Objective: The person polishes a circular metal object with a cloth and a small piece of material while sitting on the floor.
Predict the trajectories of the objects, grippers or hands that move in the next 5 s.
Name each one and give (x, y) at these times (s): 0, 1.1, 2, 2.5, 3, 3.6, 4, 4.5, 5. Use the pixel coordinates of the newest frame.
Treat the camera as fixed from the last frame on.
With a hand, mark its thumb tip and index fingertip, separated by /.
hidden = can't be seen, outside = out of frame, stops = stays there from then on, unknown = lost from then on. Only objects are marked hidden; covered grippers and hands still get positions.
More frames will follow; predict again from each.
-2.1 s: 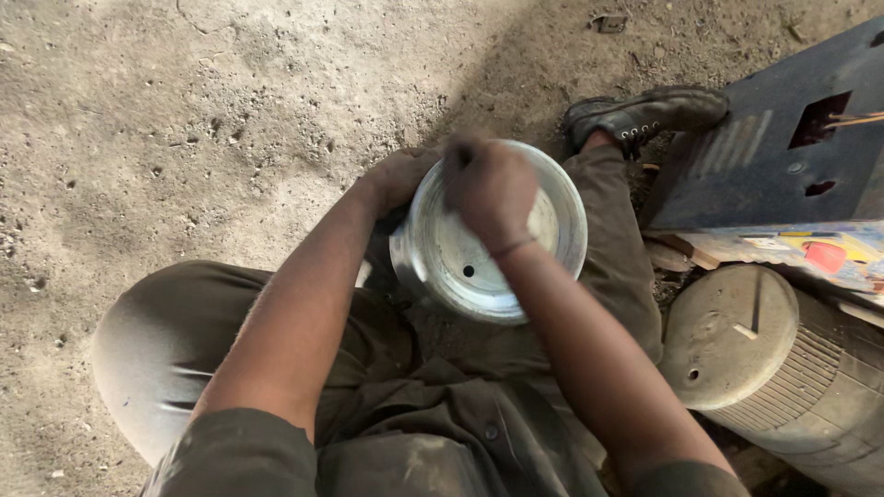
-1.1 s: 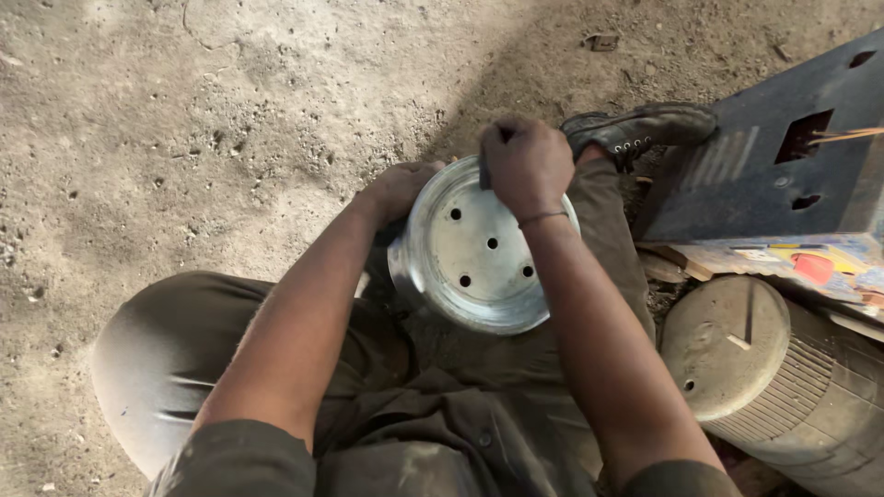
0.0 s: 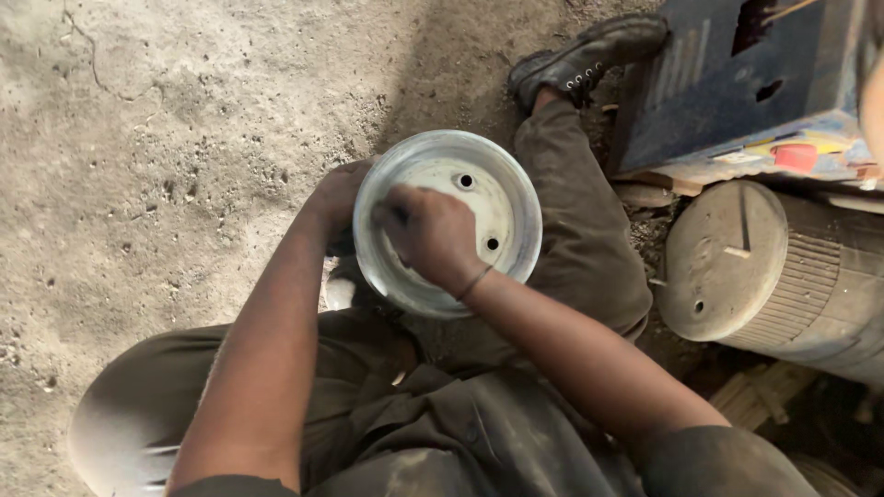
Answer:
small gray sandpaper piece: (387, 217) (411, 173) (403, 188) (411, 177) (402, 184) (386, 178) (383, 173) (392, 172) (381, 198)
right hand: (386, 201)/(393, 197) (399, 176)/(408, 172) (400, 181)/(410, 173) (395, 189)/(401, 180) (393, 192)/(396, 172) (390, 170)/(390, 160) (385, 170)/(390, 165) (390, 173)/(397, 166) (381, 187)/(382, 173)

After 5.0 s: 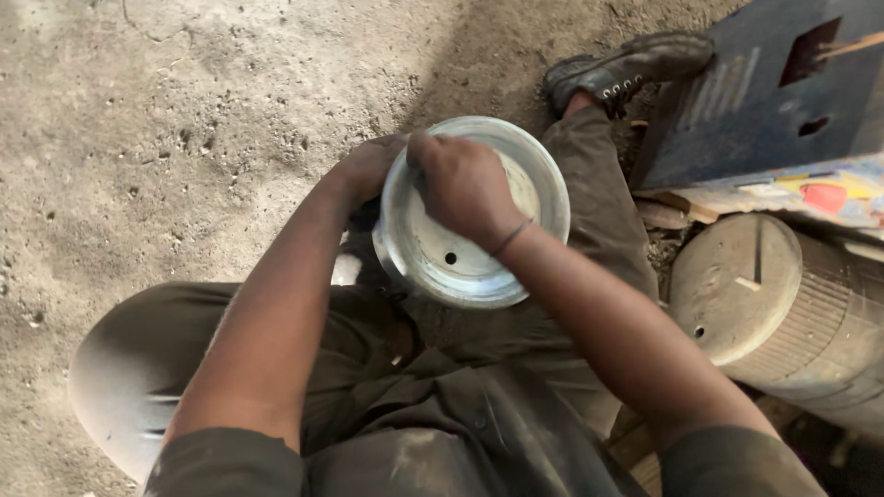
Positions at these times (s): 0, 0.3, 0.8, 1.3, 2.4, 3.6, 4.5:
round metal pot with holes: (475, 213) (465, 213) (462, 213) (490, 226) (498, 220) (492, 223) (488, 223)
small gray sandpaper piece: (418, 177) (451, 137) (562, 152) (557, 205) (560, 198) (411, 242) (408, 243)
dark cloth rag: (363, 217) (357, 219) (355, 208) (488, 89) (316, 235) (379, 237) (374, 242)
left hand: (414, 142)/(425, 152) (414, 139)/(425, 150) (397, 134)/(392, 140) (529, 185)/(546, 143) (282, 212)/(277, 183) (397, 275)/(421, 162) (390, 278)/(412, 154)
right hand: (420, 166)/(423, 152) (448, 139)/(456, 129) (547, 145)/(565, 139) (583, 173)/(576, 178) (561, 190)/(579, 167) (425, 269)/(428, 241) (423, 270)/(416, 230)

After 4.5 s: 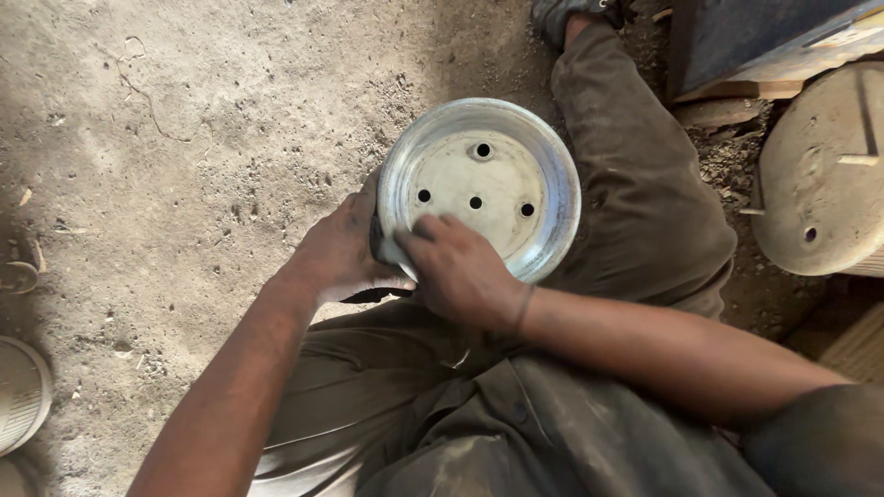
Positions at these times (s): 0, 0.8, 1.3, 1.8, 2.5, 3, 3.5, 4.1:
small gray sandpaper piece: (395, 250) (396, 239) (395, 239) (399, 230) (396, 195) (404, 238) (411, 239) (460, 276)
dark cloth rag: (376, 255) (378, 256) (377, 257) (379, 256) (377, 253) (376, 257) (377, 256) (372, 290)
right hand: (419, 271)/(399, 235) (422, 259)/(400, 234) (416, 254)/(396, 233) (417, 252)/(403, 233) (405, 215)/(409, 212) (403, 228)/(406, 228) (412, 247)/(415, 246) (460, 284)/(469, 278)

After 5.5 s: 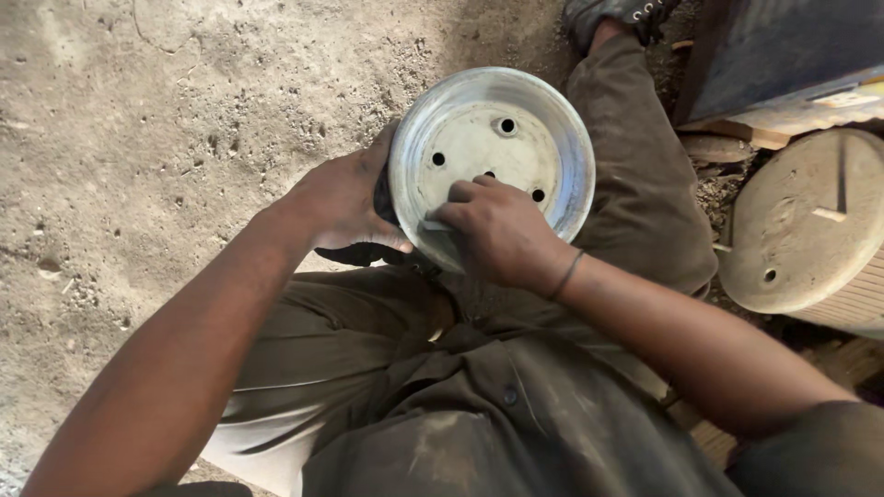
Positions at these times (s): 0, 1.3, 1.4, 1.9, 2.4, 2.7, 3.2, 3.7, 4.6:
small gray sandpaper piece: (437, 225) (426, 166) (452, 141) (447, 195) (443, 189) (449, 204) (437, 180) (446, 186) (469, 206)
right hand: (464, 239)/(445, 225) (433, 179)/(425, 158) (454, 169)/(447, 129) (443, 214)/(436, 179) (443, 206)/(447, 185) (440, 215)/(446, 194) (436, 196)/(440, 172) (443, 204)/(448, 188) (466, 224)/(468, 209)

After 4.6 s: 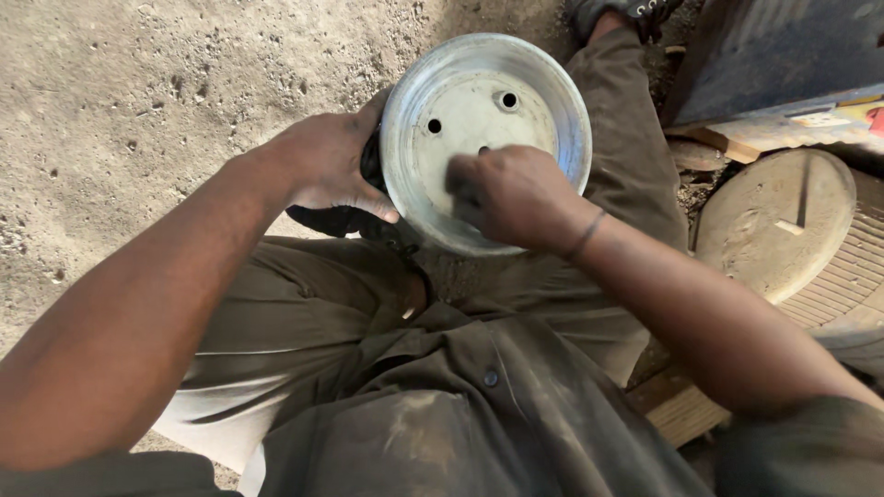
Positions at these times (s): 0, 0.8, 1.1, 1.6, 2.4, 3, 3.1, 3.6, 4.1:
small gray sandpaper piece: (461, 186) (466, 192) (458, 189) (488, 203) (447, 108) (443, 130) (458, 103) (439, 137) (429, 139)
right hand: (456, 204)/(459, 190) (466, 206)/(466, 196) (467, 207)/(467, 194) (475, 206)/(477, 190) (434, 118)/(448, 87) (436, 120)/(435, 110) (433, 118)/(433, 108) (432, 134)/(426, 129) (426, 129)/(423, 123)

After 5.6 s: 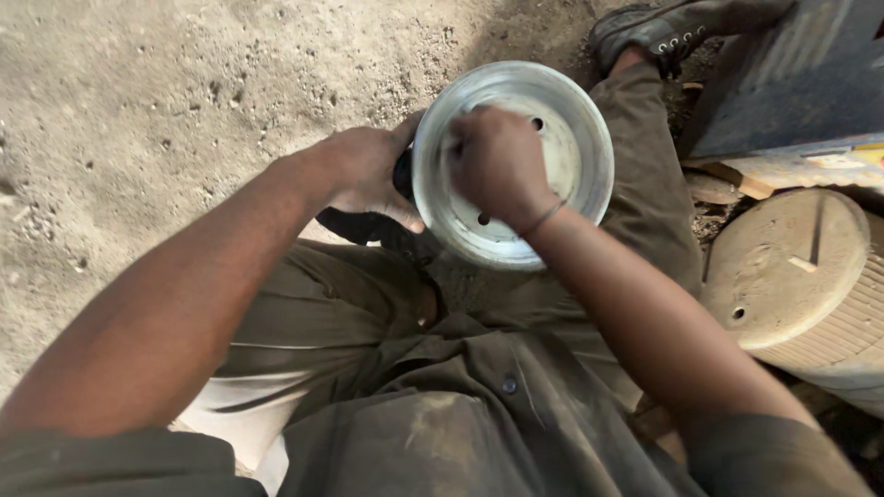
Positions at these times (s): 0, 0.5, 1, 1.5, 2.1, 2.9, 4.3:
round metal pot with holes: (512, 166) (521, 182) (523, 180) (513, 177) (506, 181) stops
small gray sandpaper piece: (454, 146) (590, 148) (607, 152) (606, 153) (632, 156) (628, 159) (464, 200)
dark cloth rag: (370, 226) (365, 138) (516, 88) (453, 190) outside (533, 131) (357, 201)
left hand: (414, 234)/(422, 103) (393, 128)/(371, 47) (532, 171)/(540, 125) (539, 239)/(509, 220) outside (592, 140)/(590, 115) (393, 188)/(384, 113)
right hand: (457, 144)/(460, 141) (607, 111)/(600, 112) (626, 132)/(628, 128) (623, 131)/(627, 129) (655, 157)/(642, 153) (651, 157)/(639, 150) (474, 216)/(450, 184)

